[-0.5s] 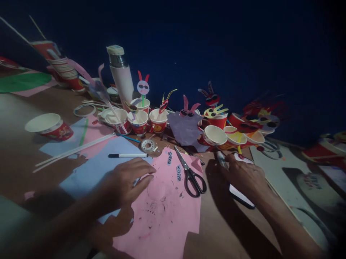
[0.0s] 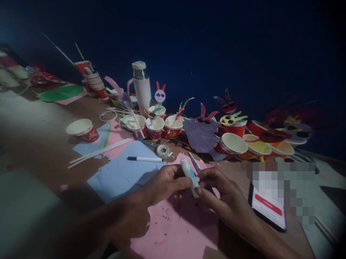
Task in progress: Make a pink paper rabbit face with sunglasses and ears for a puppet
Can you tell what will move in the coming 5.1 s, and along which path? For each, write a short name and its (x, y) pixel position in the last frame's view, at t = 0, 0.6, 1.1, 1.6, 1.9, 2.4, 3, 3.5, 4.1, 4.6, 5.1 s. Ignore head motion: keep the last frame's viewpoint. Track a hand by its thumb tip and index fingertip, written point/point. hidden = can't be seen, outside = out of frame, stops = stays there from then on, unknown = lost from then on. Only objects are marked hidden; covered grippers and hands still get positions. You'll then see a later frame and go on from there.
clear glue tube with blue label: (190, 177) (186, 179) (191, 178) (188, 182) (204, 175) (188, 190) (185, 191) (180, 202) (182, 187) (179, 202) (182, 186)
left hand: (193, 181)/(195, 177) (188, 185)/(185, 184) (190, 188)/(189, 186) (187, 176)/(186, 176) (172, 199)/(177, 190) (169, 219)/(173, 204) (169, 217)/(172, 207) (169, 214)/(167, 210) (169, 214)/(173, 205) (169, 213)/(166, 212) (169, 214)/(173, 205)
right hand: (197, 189)/(197, 180) (199, 167)/(192, 169) (192, 178)/(190, 173) (188, 190)/(182, 173) (198, 179)/(199, 167) (187, 194)/(184, 188) (183, 194)/(182, 187) (180, 204)/(175, 198) (181, 190)/(178, 187) (180, 206)/(175, 200) (181, 189)/(179, 186)

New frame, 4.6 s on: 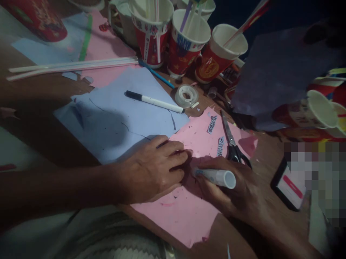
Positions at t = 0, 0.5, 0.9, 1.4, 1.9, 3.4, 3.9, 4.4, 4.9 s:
clear glue tube with blue label: (215, 176) (217, 152) (215, 170) (219, 151) (212, 168) (257, 156) (260, 151) (270, 151) (255, 151)
pink paper rabbit face with sunglasses: (189, 162) (189, 162) (189, 162) (189, 162) (189, 162) hidden (199, 162) (214, 157) (221, 164)
left hand: (184, 180)/(177, 175) (185, 181)/(188, 170) (184, 181)/(180, 173) (183, 182)/(187, 168) (183, 178)/(178, 174) (170, 179)/(179, 182) (188, 159)/(189, 160) (207, 158)/(196, 157) (216, 161)/(208, 160)
right hand: (203, 176)/(203, 169) (206, 155)/(206, 151) (201, 171)/(201, 168) (206, 152)/(208, 149) (200, 173)/(198, 170) (249, 155)/(241, 156) (258, 147)/(245, 149) (254, 154)/(252, 132) (235, 159)/(239, 138)

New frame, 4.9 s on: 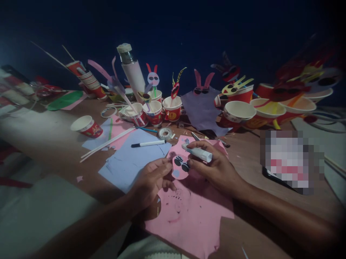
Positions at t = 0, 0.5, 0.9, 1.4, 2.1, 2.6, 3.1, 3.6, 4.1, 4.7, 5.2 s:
clear glue tube with blue label: (198, 152) (199, 150) (203, 144) (204, 148) (186, 146) (183, 144) (185, 147) (182, 145) (174, 137) (126, 125) (136, 129)
pink paper rabbit face with sunglasses: (181, 166) (177, 165) (177, 174) (175, 184) stops
left hand: (173, 164)/(177, 167) (169, 165)/(173, 167) (176, 195)/(177, 192) (176, 166)/(176, 159) (186, 145)/(184, 141) (183, 143)/(183, 142) (181, 143)/(181, 142) (181, 141)/(180, 140) (171, 132)/(170, 133) (123, 117)/(126, 114) (138, 120)/(140, 118)
right hand: (190, 160)/(187, 148) (191, 156)/(190, 145) (197, 147)/(195, 139) (206, 143)/(193, 144) (203, 141)/(190, 166) (192, 154)/(190, 163) (191, 156)/(193, 167) (189, 157)/(196, 158) (193, 151)/(199, 150) (198, 147)/(194, 150) (190, 157)/(191, 163)

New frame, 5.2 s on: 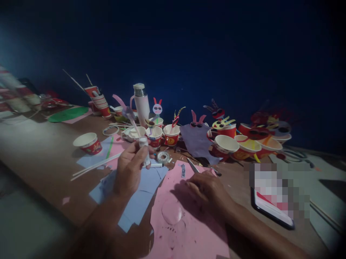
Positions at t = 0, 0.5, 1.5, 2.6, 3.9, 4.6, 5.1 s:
clear glue tube with blue label: (145, 153) (165, 155) (176, 175) (177, 149) (179, 152) stops
small blue patterned paper ear: (183, 170) (183, 170) (183, 170) (183, 170) (183, 170) (183, 174) (181, 180)
left hand: (149, 146)/(149, 143) (167, 156)/(169, 154) (180, 176)/(184, 171) (177, 151)/(179, 147) (181, 167)/(184, 164) (180, 164)/(181, 168) (176, 179)/(178, 175)
right hand: (188, 183)/(188, 190) (178, 154)/(175, 153) (188, 176)/(184, 171) (197, 161)/(193, 163) (194, 165)/(191, 165) (186, 170)/(185, 171) (184, 182)/(184, 185)

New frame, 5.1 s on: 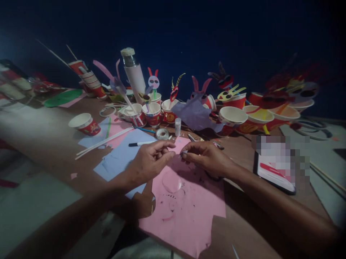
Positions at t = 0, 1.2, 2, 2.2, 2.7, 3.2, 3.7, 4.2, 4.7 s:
small blue patterned paper ear: (178, 153) (178, 180) (176, 183) (174, 182) (176, 185) (180, 186) stops
left hand: (174, 153)/(176, 149) (167, 196)/(167, 201) (169, 197)/(168, 199) (169, 197)/(168, 200) (169, 197)/(168, 200) (169, 195)/(173, 195) (173, 194)/(179, 191) stops
right hand: (182, 155)/(182, 158) (191, 187)/(182, 187) (186, 187)/(180, 189) (184, 188)/(178, 188) (184, 189)/(179, 189) (187, 192)/(182, 190) (185, 189)/(183, 190) (189, 189)/(182, 186) (207, 161)/(202, 158)

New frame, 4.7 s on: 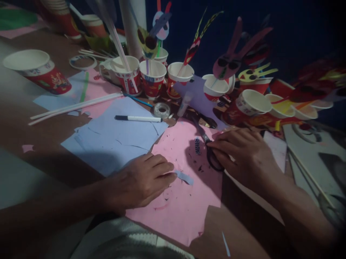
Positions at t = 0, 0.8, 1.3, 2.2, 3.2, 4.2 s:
small blue patterned paper ear: (197, 147) (201, 155) (187, 192) (187, 167) (179, 165) (178, 169)
left hand: (166, 183)/(176, 179) (160, 170)/(169, 173) (194, 180)/(186, 184) (185, 160)/(181, 166) (169, 176)/(173, 174) (160, 171)/(174, 170)
right hand: (215, 150)/(209, 147) (206, 161)/(203, 162) (192, 177)/(196, 184) (189, 170)/(191, 173) (184, 163)/(185, 170) (184, 163)/(184, 167)

